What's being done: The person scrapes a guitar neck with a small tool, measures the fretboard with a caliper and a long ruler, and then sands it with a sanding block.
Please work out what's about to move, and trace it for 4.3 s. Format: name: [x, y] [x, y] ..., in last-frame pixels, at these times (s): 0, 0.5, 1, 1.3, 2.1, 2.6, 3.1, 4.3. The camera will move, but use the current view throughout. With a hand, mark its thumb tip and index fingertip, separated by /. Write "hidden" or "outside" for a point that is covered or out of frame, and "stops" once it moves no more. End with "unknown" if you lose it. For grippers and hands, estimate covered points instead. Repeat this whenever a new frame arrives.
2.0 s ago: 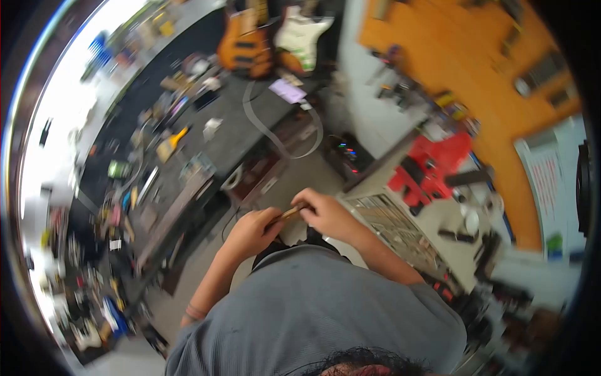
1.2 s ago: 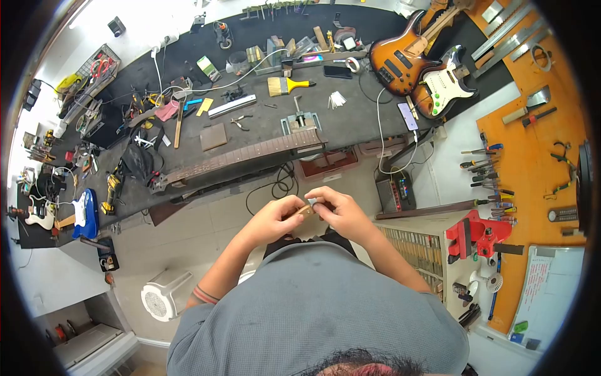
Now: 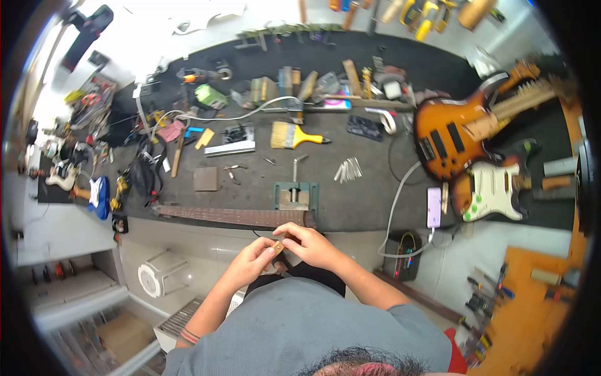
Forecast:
small wooden-handled scraper: [277, 247] [269, 248] [235, 269] [199, 278] [156, 223] [160, 222] [163, 215] [165, 214]
left hand: [274, 248]/[277, 249] [266, 249]/[270, 250] [230, 271]/[237, 269] [193, 277]/[203, 277] [158, 224]/[155, 219] [161, 225]/[159, 219] [165, 222]/[161, 214] [168, 223]/[163, 213]
right hand: [285, 242]/[277, 234] [275, 242]/[265, 233] [235, 72]/[244, 69] [242, 38]/[255, 38] [188, 193]/[197, 196] [168, 215]/[166, 211] [176, 218]/[167, 212] [177, 218]/[167, 211]

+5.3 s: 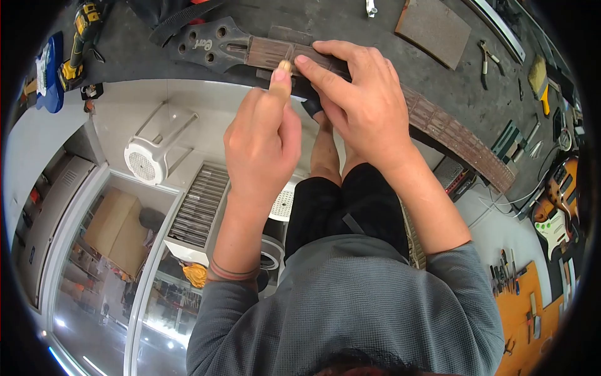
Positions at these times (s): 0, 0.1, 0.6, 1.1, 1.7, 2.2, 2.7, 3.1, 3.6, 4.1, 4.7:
small wooden-handled scraper: [285, 68] [283, 71] [286, 64] [285, 60] [281, 77] [284, 69] [284, 69] [283, 70] [279, 85] [286, 59] [287, 60]
left hand: [281, 102]/[283, 71] [282, 101]/[285, 72] [283, 93]/[286, 60] [284, 94]/[289, 62] [278, 109]/[282, 80] [278, 105]/[284, 71] [282, 100]/[284, 74] [280, 105]/[287, 74] [277, 110]/[280, 85] [283, 93]/[285, 64] [282, 93]/[286, 64]

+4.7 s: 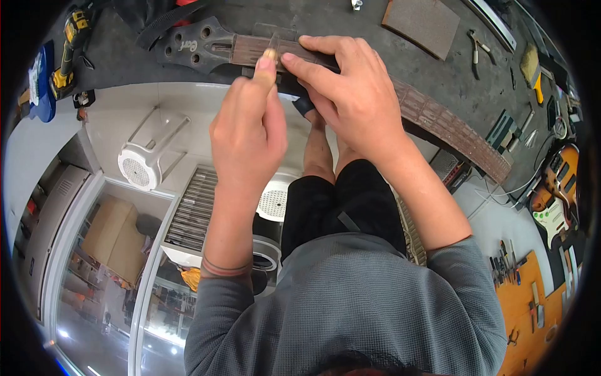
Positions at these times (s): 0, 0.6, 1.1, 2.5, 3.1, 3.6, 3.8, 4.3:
small wooden-handled scraper: [270, 55] [264, 78] [270, 48] [206, 197] [405, 303] [551, 315] hidden hidden
left hand: [267, 90]/[269, 60] [264, 105]/[265, 71] [269, 88]/[270, 53] [199, 211]/[194, 179] [392, 294]/[398, 283] [537, 310]/[548, 299] [518, 292]/[527, 281] [516, 273]/[523, 261]
right hand: [315, 82]/[293, 60] [315, 82]/[299, 64] [314, 85]/[298, 65] [307, 101]/[266, 86] [434, 315]/[445, 297] [549, 318]/[551, 312] unknown

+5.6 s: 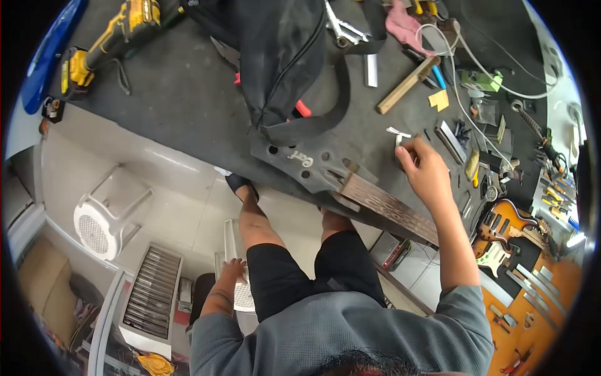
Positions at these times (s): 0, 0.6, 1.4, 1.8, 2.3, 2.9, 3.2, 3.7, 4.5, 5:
set of metal T-shaped radius gauges: [399, 137] [412, 148] [406, 310] [396, 306] [382, 303] [383, 296] [378, 296] [376, 290] [397, 219] [396, 213]
left hand: [245, 285]/[245, 261] [265, 260]/[259, 247] [374, 293]/[378, 281] [377, 288]/[377, 283] [372, 276]/[369, 272] [353, 273]/[358, 268] [357, 278]/[366, 267] [361, 282]/[361, 273] [411, 226]/[408, 214] [416, 221]/[406, 206]
right hand: [400, 153]/[407, 154] [408, 156]/[415, 155] [389, 290]/[393, 282] [386, 288]/[382, 285] [383, 277]/[377, 274] [386, 270]/[381, 269] [367, 279]/[371, 277] [391, 270]/[398, 258] [424, 239]/[426, 214] [421, 245]/[425, 224]

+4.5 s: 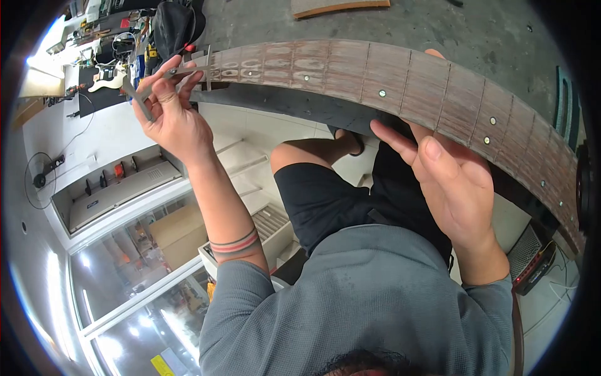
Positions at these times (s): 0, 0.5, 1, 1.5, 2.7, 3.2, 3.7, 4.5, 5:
set of metal T-shaped radius gauges: [169, 81] [174, 74] [165, 80] [165, 80] [173, 75] [158, 77] [159, 76] [515, 283] hidden
left hand: [156, 81]/[159, 71] [161, 71]/[172, 62] [156, 77]/[167, 72] [154, 78]/[167, 74] [163, 75]/[177, 71] [149, 76]/[161, 71] [152, 74]/[162, 72] [472, 335]/[507, 300] [476, 300]/[496, 285]
right hand: [429, 138]/[427, 61] [419, 162]/[399, 76] [420, 160]/[387, 99] [421, 193]/[393, 86] [419, 191]/[389, 95] [415, 198]/[387, 98] [415, 194]/[390, 91] [500, 358]/[505, 283] unknown

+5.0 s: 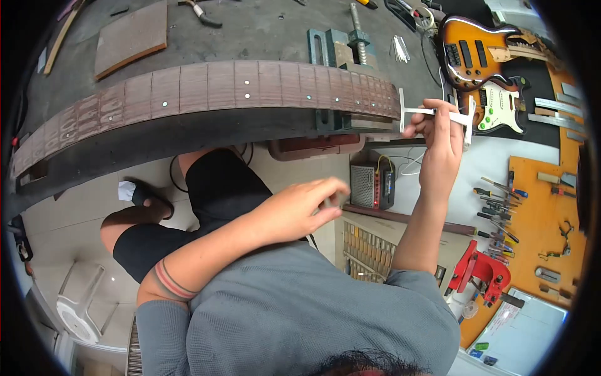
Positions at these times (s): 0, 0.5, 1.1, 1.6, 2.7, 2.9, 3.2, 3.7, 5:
set of metal T-shaped radius gauges: [434, 113] [429, 103] [432, 104] [433, 105] [353, 7] stops
left hand: [337, 214]/[342, 194] [298, 193]/[297, 188] [296, 184]/[293, 188] [296, 184]/[292, 190] [243, 240]/[243, 226] [239, 252]/[243, 233] [307, 244]/[306, 227] [481, 163]/[462, 157] unknown
right hand: [447, 108]/[426, 102] [428, 90]/[409, 93] [429, 92]/[412, 94] [428, 92]/[412, 96] [399, 42]/[393, 30] [436, 50]/[433, 36] [510, 76]/[509, 73] [547, 98]/[549, 101] unknown

